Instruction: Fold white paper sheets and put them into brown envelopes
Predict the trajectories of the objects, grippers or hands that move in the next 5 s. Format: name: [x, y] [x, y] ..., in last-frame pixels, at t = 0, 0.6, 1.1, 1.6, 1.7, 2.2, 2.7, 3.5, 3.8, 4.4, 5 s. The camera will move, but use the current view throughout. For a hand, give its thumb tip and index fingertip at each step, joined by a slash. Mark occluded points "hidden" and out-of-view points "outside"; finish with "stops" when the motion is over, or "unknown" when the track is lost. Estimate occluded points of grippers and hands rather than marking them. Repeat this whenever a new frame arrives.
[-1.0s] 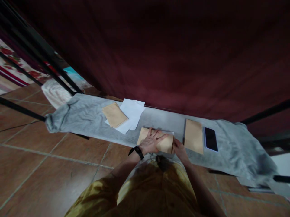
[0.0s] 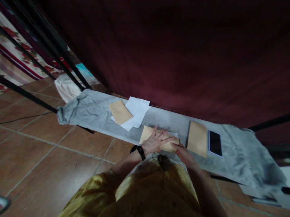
brown envelope: [159, 140] [148, 137] [143, 137] [144, 137] [144, 138] [147, 138] [153, 138] [155, 138] [161, 134] [161, 132] [162, 129]
left hand: [162, 150]/[173, 138] [149, 146]/[153, 130] [140, 147]/[144, 130] [142, 147]/[146, 130] [143, 148]/[146, 130] [147, 148]/[150, 130] [151, 148]/[155, 130] [153, 148]/[157, 130] [154, 136]/[149, 125] [163, 141]/[160, 138] [157, 135]/[157, 126]
right hand: [172, 144]/[169, 142] [178, 139]/[177, 139] [173, 141]/[175, 140] [177, 138]/[177, 139] [176, 140]/[176, 141] [171, 140]/[169, 142] [168, 140]/[165, 142] [170, 140]/[170, 137] [172, 140]/[170, 139] [172, 143]/[170, 140] [170, 144]/[167, 138]

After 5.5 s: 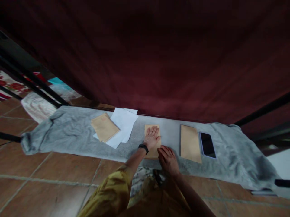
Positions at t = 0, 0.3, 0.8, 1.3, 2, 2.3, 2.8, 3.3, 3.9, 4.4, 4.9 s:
brown envelope: [152, 140] [153, 141] [152, 142] [154, 141] [152, 141] [153, 141] [153, 141] [159, 134] [156, 140] stops
left hand: [160, 137]/[159, 130] [159, 143]/[161, 135] [158, 162]/[160, 152] [157, 163]/[161, 155] [152, 157]/[157, 154] [151, 158]/[156, 152] [148, 154]/[146, 142] [154, 145]/[150, 138] [151, 150]/[152, 142] [161, 137]/[161, 129] [161, 144]/[163, 137]
right hand: [162, 156]/[158, 150] [162, 156]/[158, 150] [163, 156]/[160, 151] [151, 140]/[148, 134] [160, 153]/[156, 147] [158, 166]/[155, 156] [156, 165]/[153, 155] [166, 151]/[160, 147] [161, 162]/[159, 153] [161, 164]/[159, 154] [161, 164]/[160, 154]

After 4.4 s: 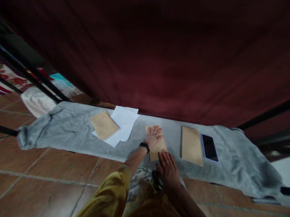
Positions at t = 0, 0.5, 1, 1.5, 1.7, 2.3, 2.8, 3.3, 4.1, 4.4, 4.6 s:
left hand: [162, 138]/[162, 130] [161, 145]/[163, 138] [160, 160]/[163, 151] [159, 176]/[162, 160] [159, 176]/[162, 161] [158, 176]/[162, 161] [158, 174]/[162, 161] [156, 166]/[162, 161] [156, 164]/[161, 159] [159, 165]/[162, 157] [161, 164]/[163, 154]
right hand: [160, 166]/[159, 155] [161, 166]/[160, 155] [163, 165]/[161, 154] [163, 166]/[161, 154] [164, 164]/[161, 154] [153, 140]/[150, 134] [156, 131]/[154, 127] [158, 128]/[158, 127] [162, 161]/[159, 152] [163, 171]/[161, 159] [163, 170]/[161, 159]

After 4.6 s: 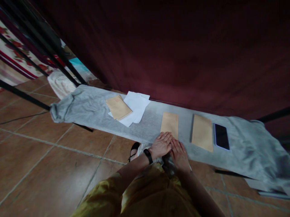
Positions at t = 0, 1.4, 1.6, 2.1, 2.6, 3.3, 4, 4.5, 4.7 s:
left hand: [171, 145]/[173, 137] [173, 131]/[174, 123] [169, 134]/[169, 126] [163, 137]/[164, 130] [164, 136]/[164, 132] [167, 134]/[163, 130] [158, 132]/[159, 125] [174, 133]/[174, 126] [172, 127]/[171, 120]
right hand: [172, 151]/[170, 141] [171, 149]/[169, 139] [170, 149]/[169, 140] [169, 148]/[169, 139] [172, 147]/[169, 139] [182, 138]/[176, 138] [172, 146]/[169, 140] [168, 149]/[168, 141] [168, 149]/[168, 140]

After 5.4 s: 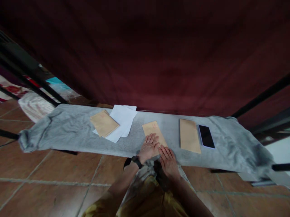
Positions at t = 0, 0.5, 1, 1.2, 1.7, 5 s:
left hand: [158, 144]/[158, 137] [156, 161]/[157, 148] [153, 158]/[155, 148] [153, 158]/[156, 149] [150, 157]/[155, 150] [150, 145]/[150, 138]
right hand: [162, 159]/[158, 150] [162, 160]/[159, 150] [164, 159]/[164, 149] stops

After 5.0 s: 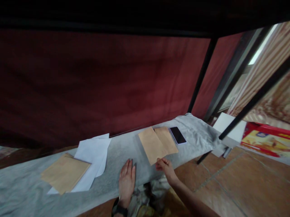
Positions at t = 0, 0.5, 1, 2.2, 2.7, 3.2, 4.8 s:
brown envelope: [66, 173] [66, 173] [66, 173] [64, 175] [100, 167] [130, 159] [77, 185]
white paper sheet: [89, 164] [89, 164] [89, 164] [89, 164] [89, 164] [89, 164] [124, 165]
left hand: [133, 169]/[132, 161] [135, 171]/[134, 163] [135, 171]/[133, 163] [85, 180]/[78, 179] [111, 183]/[116, 172] [135, 182]/[140, 171] [135, 189]/[139, 181]

